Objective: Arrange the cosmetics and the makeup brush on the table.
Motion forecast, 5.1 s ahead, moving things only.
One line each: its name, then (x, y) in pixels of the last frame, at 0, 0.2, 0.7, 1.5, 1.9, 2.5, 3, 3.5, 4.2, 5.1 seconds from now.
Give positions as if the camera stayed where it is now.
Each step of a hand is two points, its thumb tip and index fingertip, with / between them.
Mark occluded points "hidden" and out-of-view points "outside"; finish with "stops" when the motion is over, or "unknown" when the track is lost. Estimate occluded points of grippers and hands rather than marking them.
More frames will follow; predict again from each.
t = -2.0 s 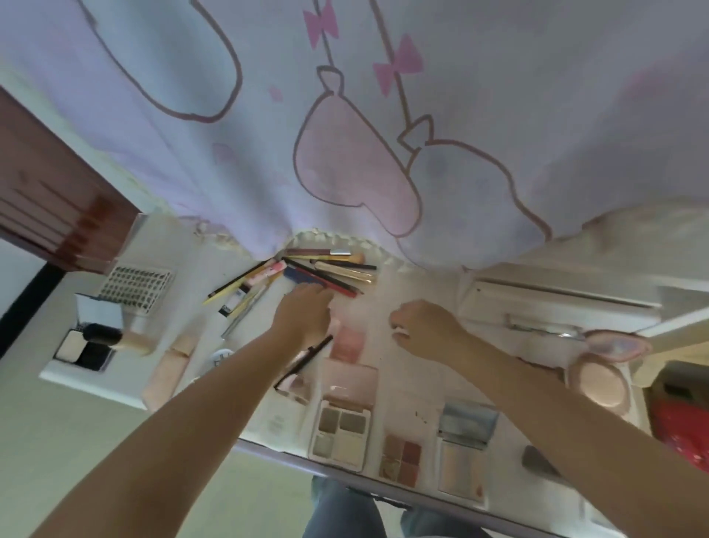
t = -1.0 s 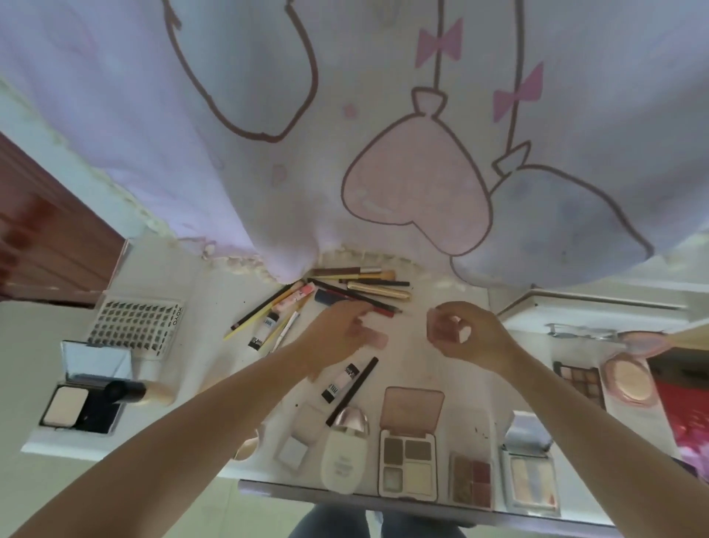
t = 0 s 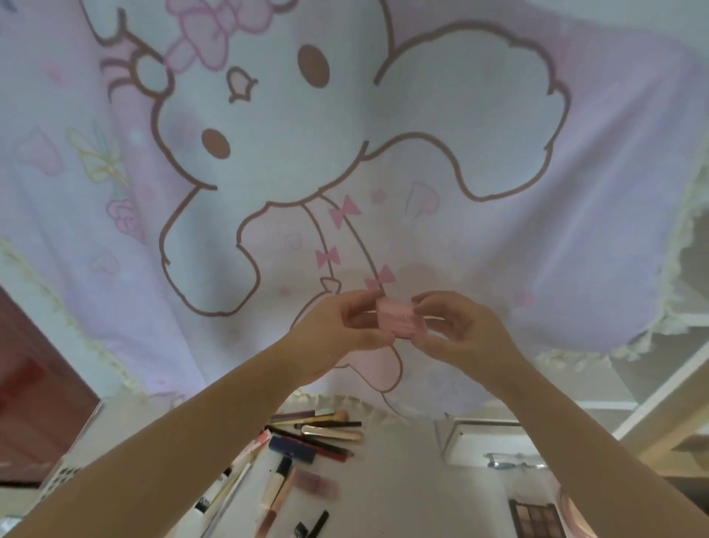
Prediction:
small pink blush compact: (397, 318) (399, 309) (409, 368) (483, 516) (493, 531) (482, 533) stops
short pink lip tint tube: (316, 485) (316, 485) (316, 485) (316, 485) (316, 485) (316, 485) (310, 479) (321, 437) (352, 409) (355, 403)
left hand: (388, 340)/(397, 302) (390, 332)/(396, 290) (392, 397)/(403, 342) (456, 507)/(468, 511) (459, 520)/(466, 518) (415, 475)/(421, 458) (282, 481)/(293, 456) (319, 421)/(324, 425) (322, 376)/(327, 408) (337, 361)/(341, 394)
right hand: (408, 345)/(408, 318) (403, 336)/(412, 315) (436, 321)/(424, 335) (512, 481)/(504, 495) (511, 490)/(507, 508) (484, 473)/(489, 485) (316, 483)/(328, 479) (340, 413)/(336, 433) (370, 375)/(368, 430) (367, 392)/(362, 404)

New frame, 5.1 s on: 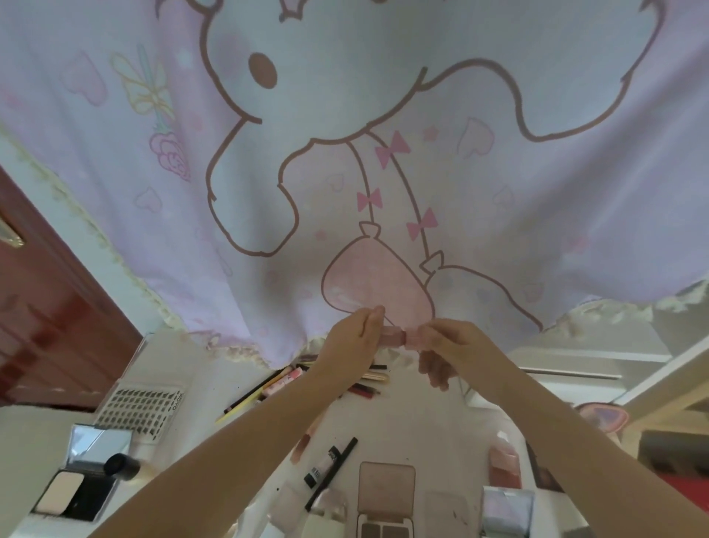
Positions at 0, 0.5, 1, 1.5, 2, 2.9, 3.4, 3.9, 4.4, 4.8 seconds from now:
short pink lip tint tube: (402, 337) (415, 340) (419, 340) (421, 363) (436, 393) (442, 381) stops
white tube with black cap and label: (322, 466) (322, 466) (322, 466) (322, 466) (322, 466) (330, 456) (349, 389) (377, 341) (400, 321) (408, 303)
left hand: (380, 302)/(385, 330) (410, 335)/(402, 343) (409, 340)/(406, 352) (421, 360)/(418, 373) (359, 397)/(355, 387) (325, 462)/(317, 456) (346, 393)/(348, 379) (370, 342)/(375, 335) (381, 297)/(384, 317) (399, 308)/(406, 309)
right hand: (410, 330)/(405, 341) (425, 329)/(425, 342) (427, 323)/(424, 320) (423, 359)/(427, 368) (434, 388)/(442, 389) (404, 406)/(413, 407) (361, 392)/(355, 389) (401, 329)/(400, 346) (422, 297)/(426, 336) (424, 288)/(434, 310)

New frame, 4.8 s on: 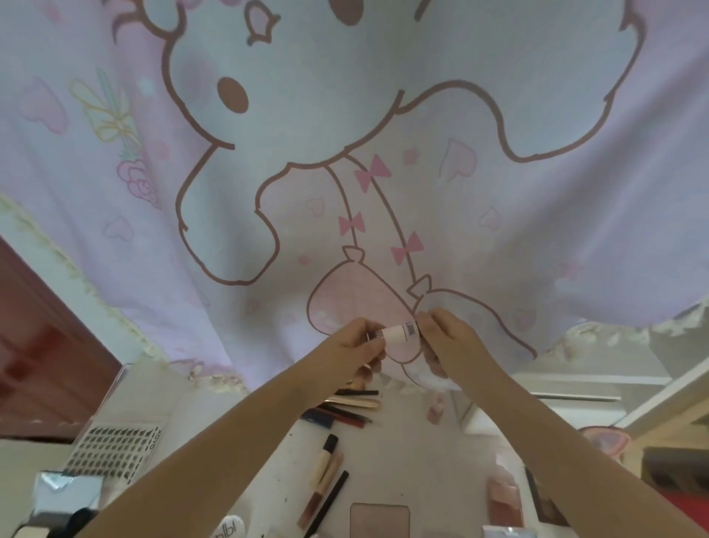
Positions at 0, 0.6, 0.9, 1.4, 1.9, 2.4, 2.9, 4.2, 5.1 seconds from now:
white tube with black cap and label: (394, 333) (372, 331) (376, 344) (384, 359) (388, 367) (441, 418) (449, 434) hidden hidden
beige concealer tube with black cap: (325, 459) (325, 459) (325, 459) (325, 459) (325, 459) (329, 447) (331, 439) (376, 400) (412, 381)
left hand: (385, 337)/(392, 339) (363, 333)/(362, 315) (367, 339)/(366, 323) (372, 353)/(372, 336) (377, 366)/(375, 349) (394, 423)/(388, 401) (346, 453)/(338, 450) (363, 398)/(368, 387) (396, 364)/(397, 379)
right hand: (411, 314)/(422, 339) (387, 317)/(390, 337) (390, 329)/(388, 333) (401, 344)/(401, 356) (408, 365)/(401, 360) (455, 422)/(450, 415) (455, 430)/(457, 421) (394, 382)/(398, 412) (435, 364)/(433, 384)

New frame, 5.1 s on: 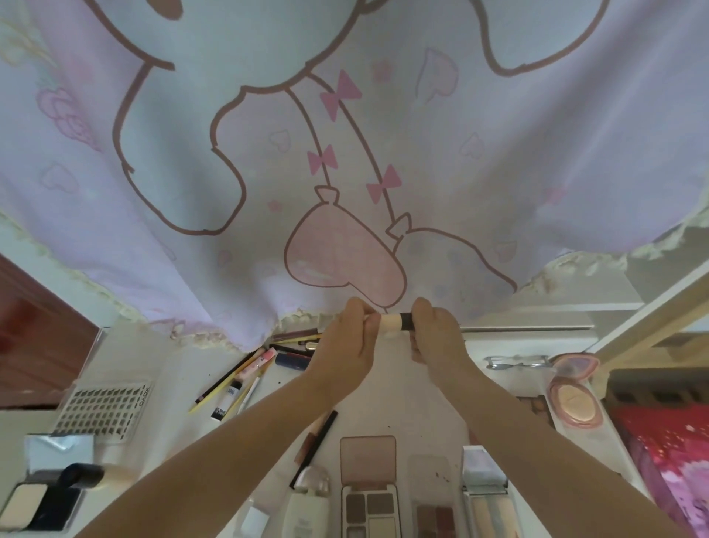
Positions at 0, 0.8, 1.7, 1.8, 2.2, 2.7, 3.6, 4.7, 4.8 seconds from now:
beige concealer tube with black cap: (392, 322) (384, 327) (384, 345) (381, 345) (384, 351) (390, 351) (418, 368) stops
slim peach and brown lip gloss: (308, 445) (308, 445) (308, 445) (308, 445) hidden hidden (319, 411) (361, 301) (375, 292)
left hand: (376, 307)/(378, 321) (378, 325)/(380, 306) (364, 349)/(359, 338) (367, 351)/(364, 339) (370, 362)/(364, 354) (385, 366)/(374, 327) (322, 425)/(308, 422) (372, 306)/(370, 301) (370, 294)/(369, 285)
right hand: (417, 305)/(414, 324) (401, 330)/(408, 332) (393, 349)/(391, 329) (395, 334)/(391, 339) (396, 338)/(393, 344) (410, 350)/(406, 344) (418, 364)/(415, 351) (393, 298)/(387, 328) (404, 287)/(398, 315)

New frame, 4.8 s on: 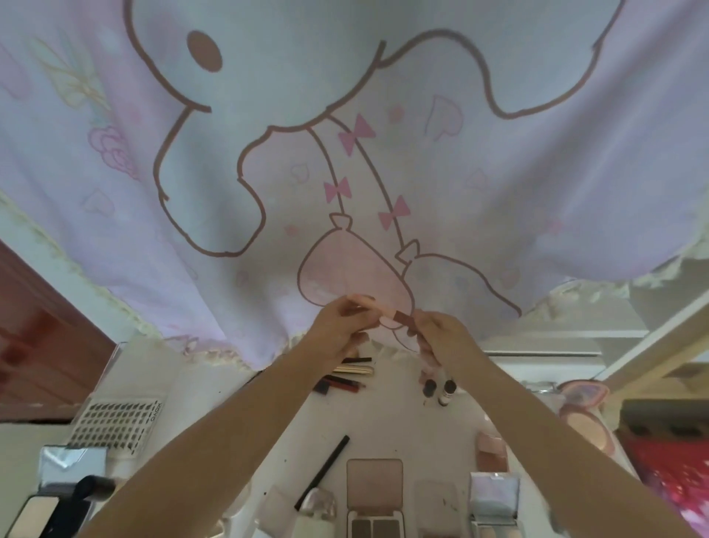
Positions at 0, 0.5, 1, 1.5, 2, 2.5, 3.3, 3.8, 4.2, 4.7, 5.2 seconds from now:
slim peach and brown lip gloss: (388, 314) (402, 318) (407, 318) (402, 313) (406, 318) (401, 326) (455, 409) (462, 402) (464, 402) (468, 397) (468, 397)
black cosmetic pencil: (322, 471) (322, 471) (322, 471) (322, 471) (322, 471) (322, 471) (322, 471) (329, 460) (333, 439) (356, 378) (360, 364)
left hand: (380, 315)/(379, 306) (382, 312)/(373, 326) (384, 322)/(382, 348) (378, 305)/(378, 306) (380, 309)/(379, 303) (383, 317)/(375, 318) (336, 446)/(327, 433) (332, 464)/(326, 451) (331, 441)/(327, 438) (349, 385)/(356, 383) (344, 365)/(352, 373)
right hand: (413, 309)/(407, 336) (418, 278)/(430, 316) (417, 281)/(437, 314) (423, 308)/(427, 304) (423, 303)/(418, 319) (428, 308)/(432, 332) (459, 395)/(465, 404) (465, 387)/(466, 383) (463, 393)/(468, 378) (375, 375)/(363, 363) (396, 362)/(390, 364)

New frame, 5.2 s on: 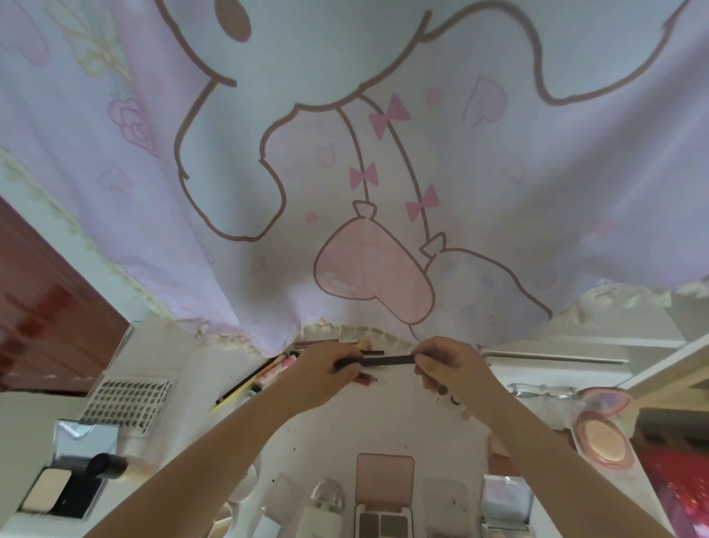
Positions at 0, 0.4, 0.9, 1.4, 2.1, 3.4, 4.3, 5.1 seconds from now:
black cosmetic pencil: (384, 361) (396, 372) (396, 385) (390, 382) (192, 368) (171, 377) (138, 371) hidden
white tube with black cap and label: (247, 402) (247, 402) (247, 402) (247, 402) (247, 402) (242, 405) (288, 287) (331, 223)
left hand: (361, 359)/(370, 367) (383, 367)/(380, 370) (377, 380)/(370, 388) (368, 386)/(357, 370) (194, 386)/(204, 381) (196, 380)/(189, 384) (276, 260)/(280, 283) (322, 210)/(330, 229)
right hand: (415, 358)/(410, 361) (413, 361)/(411, 372) (406, 373)/(405, 384) (374, 364)/(390, 391) (232, 355)/(226, 358) (253, 391)/(248, 382) (306, 258)/(295, 301) (359, 196)/(356, 238)

